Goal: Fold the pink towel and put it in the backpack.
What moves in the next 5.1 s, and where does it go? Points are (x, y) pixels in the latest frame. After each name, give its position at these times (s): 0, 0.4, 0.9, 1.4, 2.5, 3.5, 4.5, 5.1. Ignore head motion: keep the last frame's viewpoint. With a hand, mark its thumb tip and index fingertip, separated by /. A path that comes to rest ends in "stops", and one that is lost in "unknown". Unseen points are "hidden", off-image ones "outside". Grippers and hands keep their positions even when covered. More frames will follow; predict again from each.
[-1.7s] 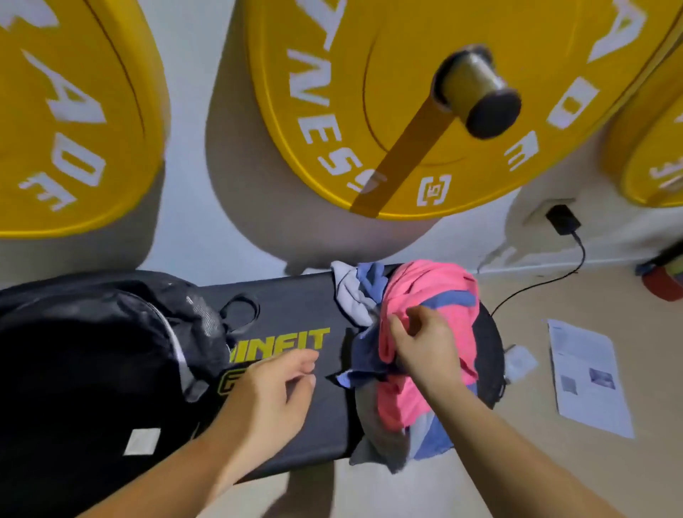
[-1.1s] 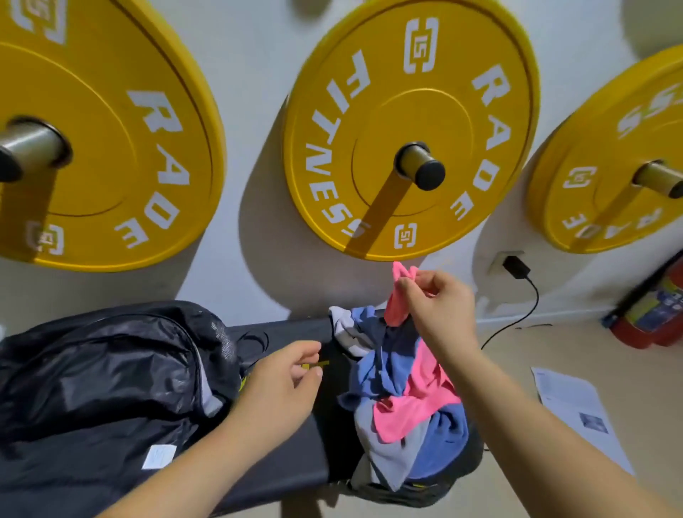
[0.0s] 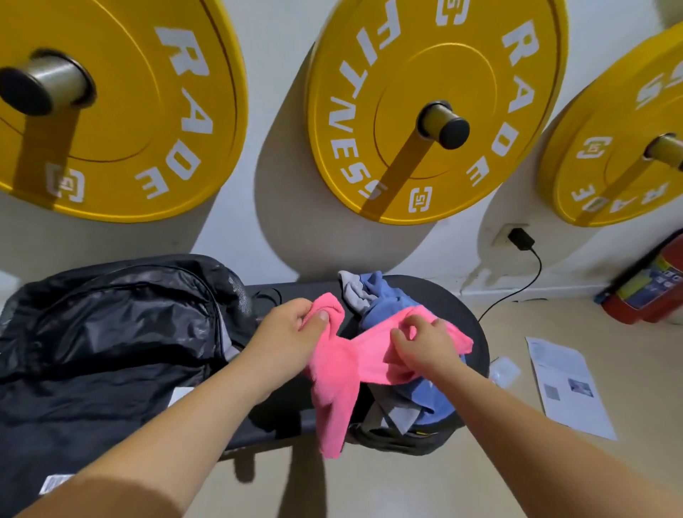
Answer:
pink towel: (337, 368) (321, 378) (361, 369) (301, 387) (321, 407) (320, 384) (335, 362) (309, 383)
pink towel: (411, 344) (391, 354) (406, 350) (439, 337) (429, 344) stops
left hand: (325, 313)/(314, 330) (324, 350)/(309, 350) (363, 328)/(360, 331) (312, 342)/(305, 328) (324, 326)/(317, 326) (334, 341)/(322, 335) (276, 317)/(262, 328) (322, 328)/(322, 330)
right hand: (396, 329)/(402, 330) (401, 323)/(412, 333) (391, 287)/(393, 315) (399, 349)/(397, 317) (327, 336)/(348, 335) (331, 326)/(326, 335) (403, 324)/(404, 333) (335, 331)/(336, 327)

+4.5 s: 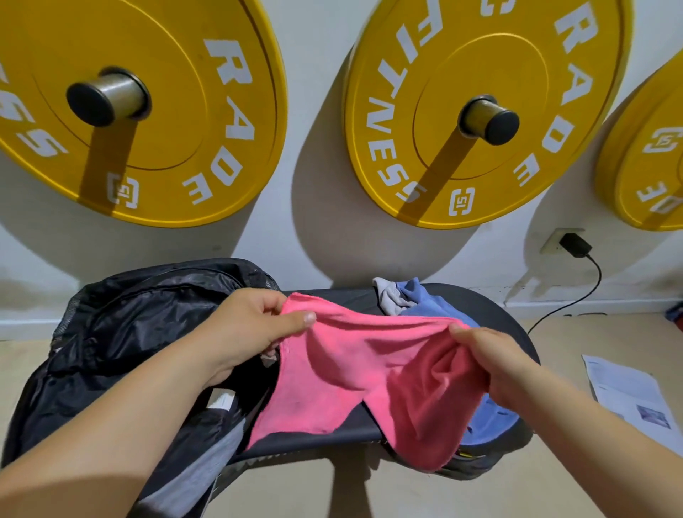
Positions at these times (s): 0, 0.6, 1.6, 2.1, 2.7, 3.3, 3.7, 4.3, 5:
pink towel: (374, 368) (349, 388) (381, 383) (357, 394) (353, 412) (342, 407) (326, 381) (337, 350) (343, 350)
left hand: (314, 319)/(300, 329) (361, 331)/(362, 332) (348, 316)/(340, 337) (353, 313)/(342, 340) (359, 326)/(360, 350) (343, 330)/(351, 339) (321, 273)/(330, 279) (275, 277)/(283, 286) (255, 264)/(267, 265)
right hand: (446, 332)/(447, 341) (376, 334)/(376, 329) (383, 306)/(400, 342) (362, 328)/(367, 342) (363, 334)/(360, 345) (365, 341)/(351, 327) (345, 373)/(374, 362) (420, 337)/(427, 346) (463, 295)/(460, 293)

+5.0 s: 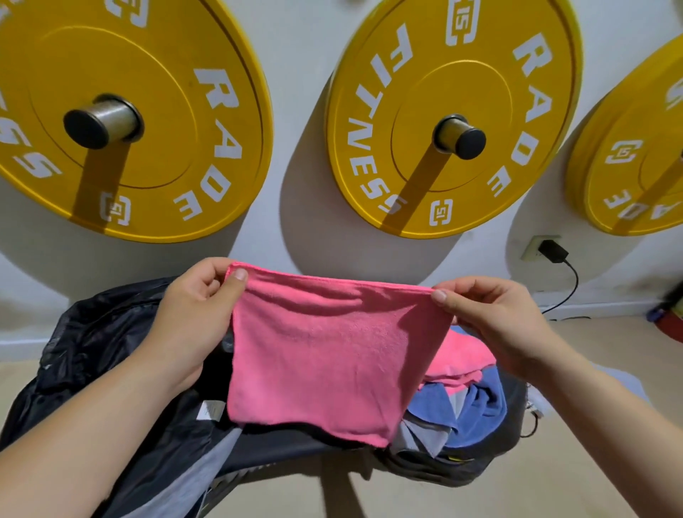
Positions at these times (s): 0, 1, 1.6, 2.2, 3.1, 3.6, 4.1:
pink towel: (326, 352) (324, 387) (354, 384) (337, 372) (335, 360) (336, 408) (338, 395)
left hand: (242, 274)/(253, 274) (270, 314)/(277, 320) (319, 330)/(325, 336) (248, 318)/(257, 325) (259, 381)/(262, 386) (254, 406)/(254, 415) (283, 352)/(286, 347)
right hand: (436, 297)/(435, 296) (409, 334)/(409, 337) (438, 333)/(439, 332) (395, 295)/(400, 299) (422, 372)/(423, 372) (399, 387)/(402, 390) (393, 356)/(393, 360)

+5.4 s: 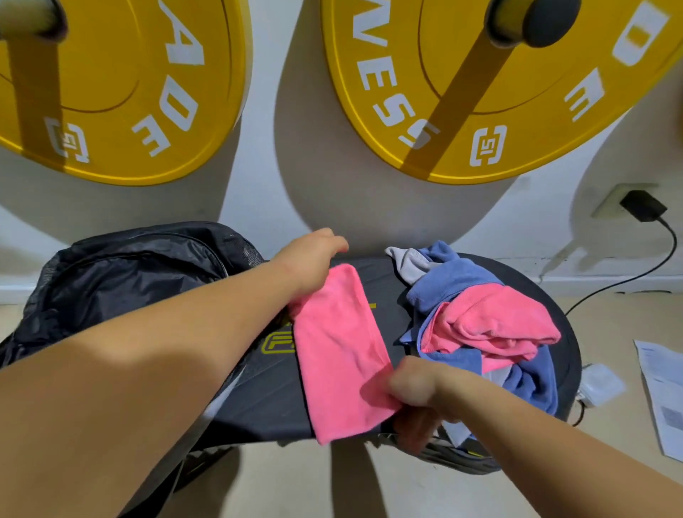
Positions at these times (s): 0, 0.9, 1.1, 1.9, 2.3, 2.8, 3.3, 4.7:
pink towel: (341, 352) (322, 342) (320, 345) (324, 352) (322, 346) (322, 347) (322, 353) (322, 354)
left hand: (316, 267)/(340, 253) (331, 410)/(322, 395) (342, 434)/(334, 418) (298, 436)/(295, 409) (278, 409)/(284, 405) (277, 424)/(285, 410) (280, 397)/(279, 394) (281, 417)/(288, 410)
right hand: (380, 398)/(394, 420) (359, 351)/(361, 365) (360, 366)/(357, 365) (358, 351)/(374, 362) (326, 438)/(327, 401) (348, 404)/(342, 403) (349, 397)/(355, 403) (353, 433)/(360, 411)

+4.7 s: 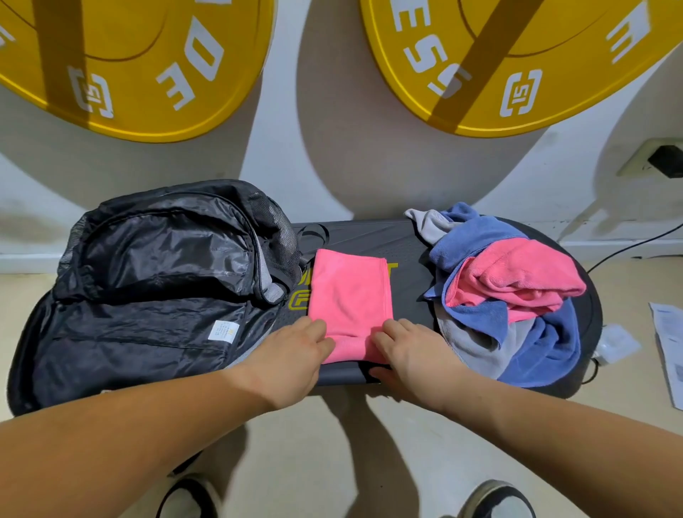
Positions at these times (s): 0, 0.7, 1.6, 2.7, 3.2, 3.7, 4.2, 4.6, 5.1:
pink towel: (350, 307) (348, 317) (344, 323) (336, 322) (334, 312) (345, 321) (353, 334) (353, 335) (256, 324)
left hand: (314, 364)/(319, 358) (314, 336)/(314, 333) (323, 341)/(329, 337) (317, 326)/(315, 323) (322, 331)/(328, 307) (328, 324)/(326, 327) (329, 349)/(329, 336) (339, 353)/(345, 317) (251, 326)/(253, 321)
right hand: (382, 379)/(389, 359) (377, 337)/(379, 335) (371, 331)/(388, 349) (352, 325)/(377, 320) (351, 322)/(365, 303) (360, 312)/(367, 309) (366, 334)/(373, 323) (371, 345)/(367, 319) (276, 294)/(281, 297)

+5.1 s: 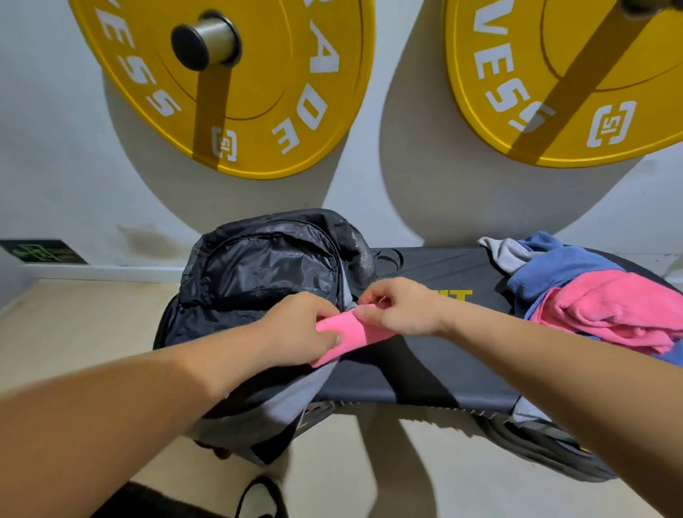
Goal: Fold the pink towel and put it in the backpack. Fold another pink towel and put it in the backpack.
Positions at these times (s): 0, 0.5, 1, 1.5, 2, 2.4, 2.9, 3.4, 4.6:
pink towel: (350, 333) (288, 339) (288, 328) (316, 321) (338, 318) stops
pink towel: (610, 310) (610, 310) (610, 310) (610, 310) (610, 310) (595, 324) (578, 319) (514, 325) (642, 221)
blue towel: (553, 272) (553, 272) (553, 272) (553, 272) (553, 272) (557, 274) (537, 284) (523, 279) (563, 299)
left hand: (337, 337)/(338, 333) (276, 356)/(260, 369) (278, 338)/(258, 356) (310, 316)/(298, 334) (401, 286)/(408, 298) (502, 323)/(510, 331) (507, 320)/(510, 316) (487, 337)/(487, 327) (601, 333)/(564, 288)
right hand: (359, 310)/(362, 313) (331, 318)/(335, 298) (332, 282)/(336, 285) (332, 289)/(337, 289) (421, 278)/(421, 272) (586, 289)/(586, 287) (572, 230)/(571, 240) (565, 327)/(576, 321) outside

